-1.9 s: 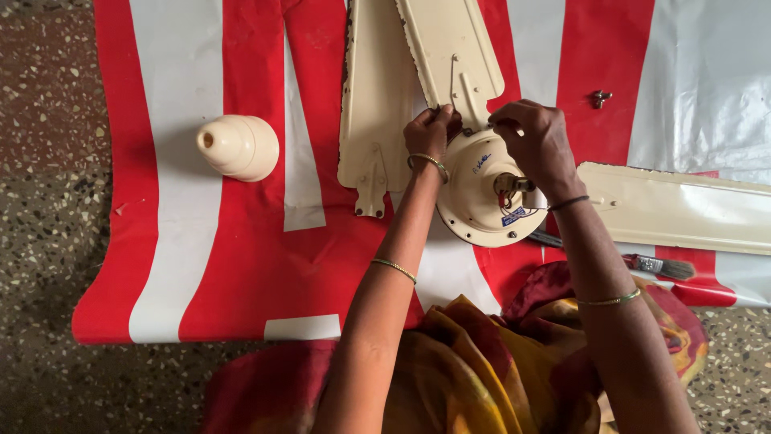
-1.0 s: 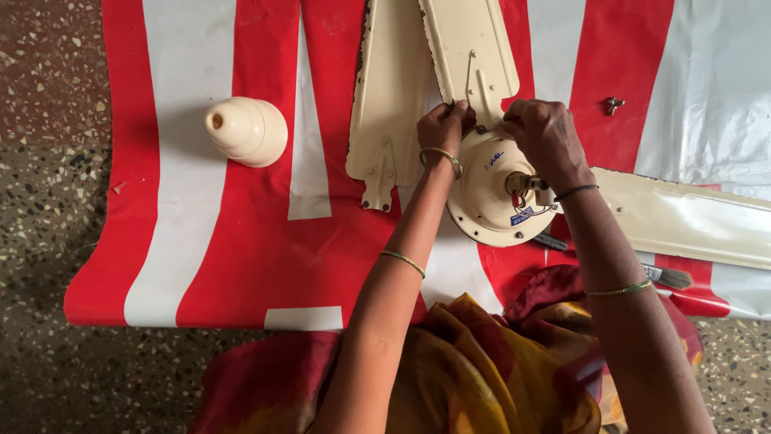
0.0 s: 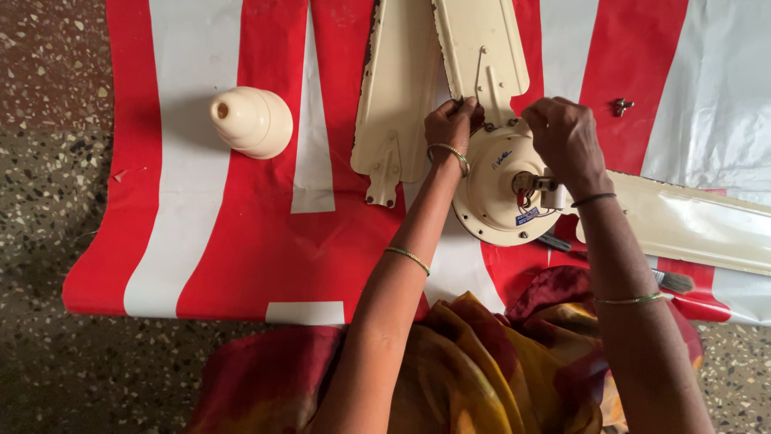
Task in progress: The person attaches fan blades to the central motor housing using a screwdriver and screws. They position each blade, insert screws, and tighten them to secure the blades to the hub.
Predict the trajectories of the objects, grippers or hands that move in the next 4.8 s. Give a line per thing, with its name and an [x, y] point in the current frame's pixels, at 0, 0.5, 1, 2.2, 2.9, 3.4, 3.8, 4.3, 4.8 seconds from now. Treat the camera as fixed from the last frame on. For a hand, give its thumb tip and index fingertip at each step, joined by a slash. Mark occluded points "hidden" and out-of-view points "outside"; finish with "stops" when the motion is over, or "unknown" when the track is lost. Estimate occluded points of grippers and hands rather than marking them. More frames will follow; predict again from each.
small metal screw: [620, 106] [620, 106] [620, 106] [620, 106] [620, 106] [631, 101] [541, 109] [468, 124] [468, 123]
right hand: [527, 109]/[530, 112] [519, 119]/[520, 119] [513, 123]/[514, 123] [506, 121]/[518, 120] [625, 128]/[638, 121] [639, 117]/[645, 106] [553, 110]/[555, 98] [490, 113]/[482, 113] [485, 118]/[483, 120]

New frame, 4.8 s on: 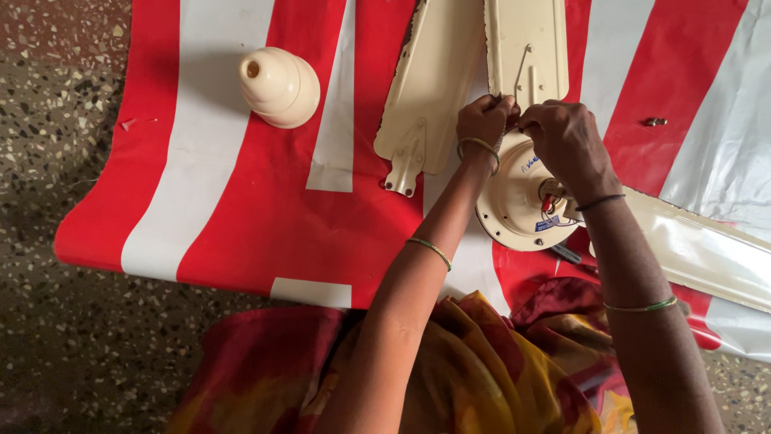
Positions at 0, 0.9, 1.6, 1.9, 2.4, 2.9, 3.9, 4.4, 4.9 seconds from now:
left hand: [510, 99]/[515, 106] [510, 98]/[515, 105] [512, 96]/[503, 106] [510, 96]/[502, 104] [514, 94]/[498, 97] stops
right hand: [527, 122]/[523, 123] [526, 125]/[523, 124] [522, 131]/[524, 127] [525, 133]/[527, 128] [556, 121]/[551, 113] [537, 115]/[530, 112] [530, 125]/[526, 122] [525, 124]/[534, 123] [531, 121]/[531, 120]

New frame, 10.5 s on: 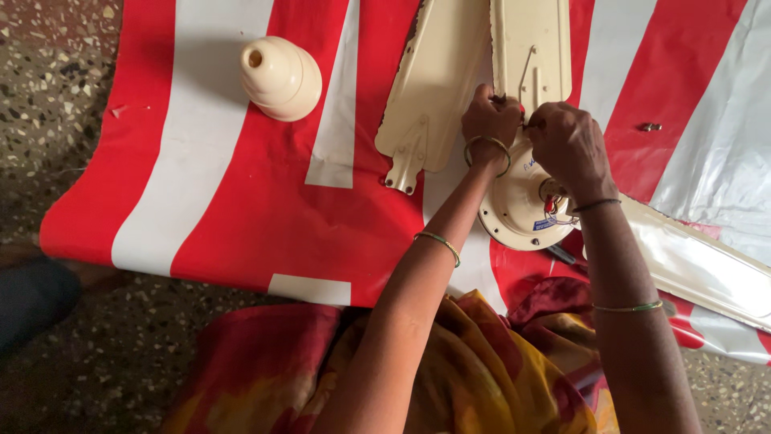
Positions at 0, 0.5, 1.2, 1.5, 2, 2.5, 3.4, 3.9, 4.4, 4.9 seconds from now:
small metal screw: [525, 127] [526, 125] [526, 128] [527, 125] [527, 128] [525, 129] [527, 129] [528, 130] [527, 130] [569, 136]
right hand: [533, 124]/[534, 125] [534, 121]/[532, 122] [534, 119]/[539, 125] [532, 121]/[533, 119] [535, 122]/[534, 124] [535, 122]/[532, 120] [533, 113]/[545, 126] [539, 112]/[551, 126] [531, 119]/[547, 131] [550, 104]/[553, 110]

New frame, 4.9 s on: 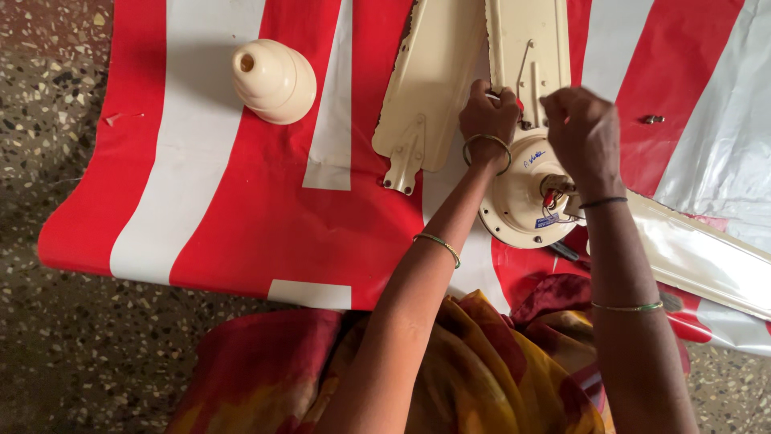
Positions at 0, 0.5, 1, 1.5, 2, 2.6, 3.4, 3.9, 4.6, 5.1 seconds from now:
black-handled screwdriver: [561, 250] [561, 250] [599, 256] [625, 304] [736, 185] [644, 104] [649, 89] [644, 88] [651, 87] [667, 81]
small metal screw: [526, 124] [526, 124] [526, 124] [526, 124] [526, 124] [526, 124] [593, 122] [594, 129] [596, 131] [600, 136]
left hand: [506, 89]/[497, 93] [507, 84]/[496, 87] [456, 161]/[454, 158] [458, 157]/[458, 153] [530, 182]/[500, 158] [542, 194]/[524, 168] [541, 192]/[526, 162] [542, 191]/[527, 160] [544, 184]/[529, 152] [545, 182]/[529, 149]
right hand: [544, 98]/[547, 105] [655, 242]/[646, 241] [616, 283]/[615, 269] [645, 351]/[661, 333] [762, 221]/outside [654, 115]/[697, 79] [645, 85]/[702, 86] [648, 90]/[687, 76] [665, 94]/[691, 67] [680, 86]/[722, 61]

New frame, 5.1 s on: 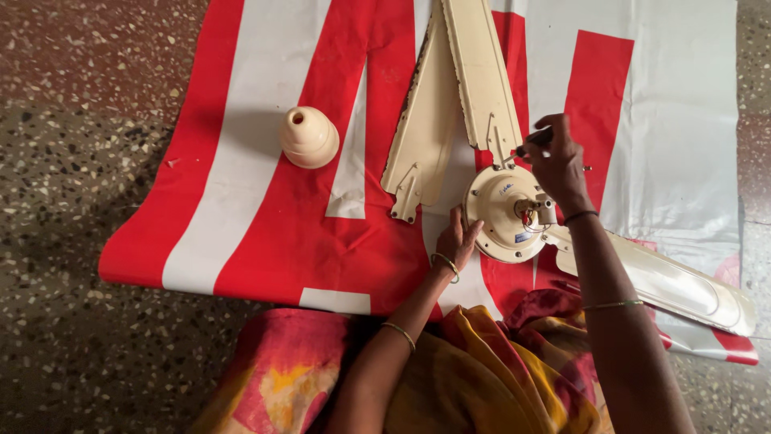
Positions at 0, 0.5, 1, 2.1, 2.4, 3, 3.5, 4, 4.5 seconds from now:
black-handled screwdriver: [526, 147] [539, 149] [538, 145] [543, 148] [542, 148] [540, 147] [536, 150] stops
right hand: [529, 141]/[540, 125] [543, 145]/[553, 128] [542, 140]/[553, 123] [545, 136]/[560, 138] [542, 145]/[552, 127] [541, 143]/[558, 135] [535, 145]/[542, 134] [538, 151]/[553, 144] [542, 149]/[550, 143]

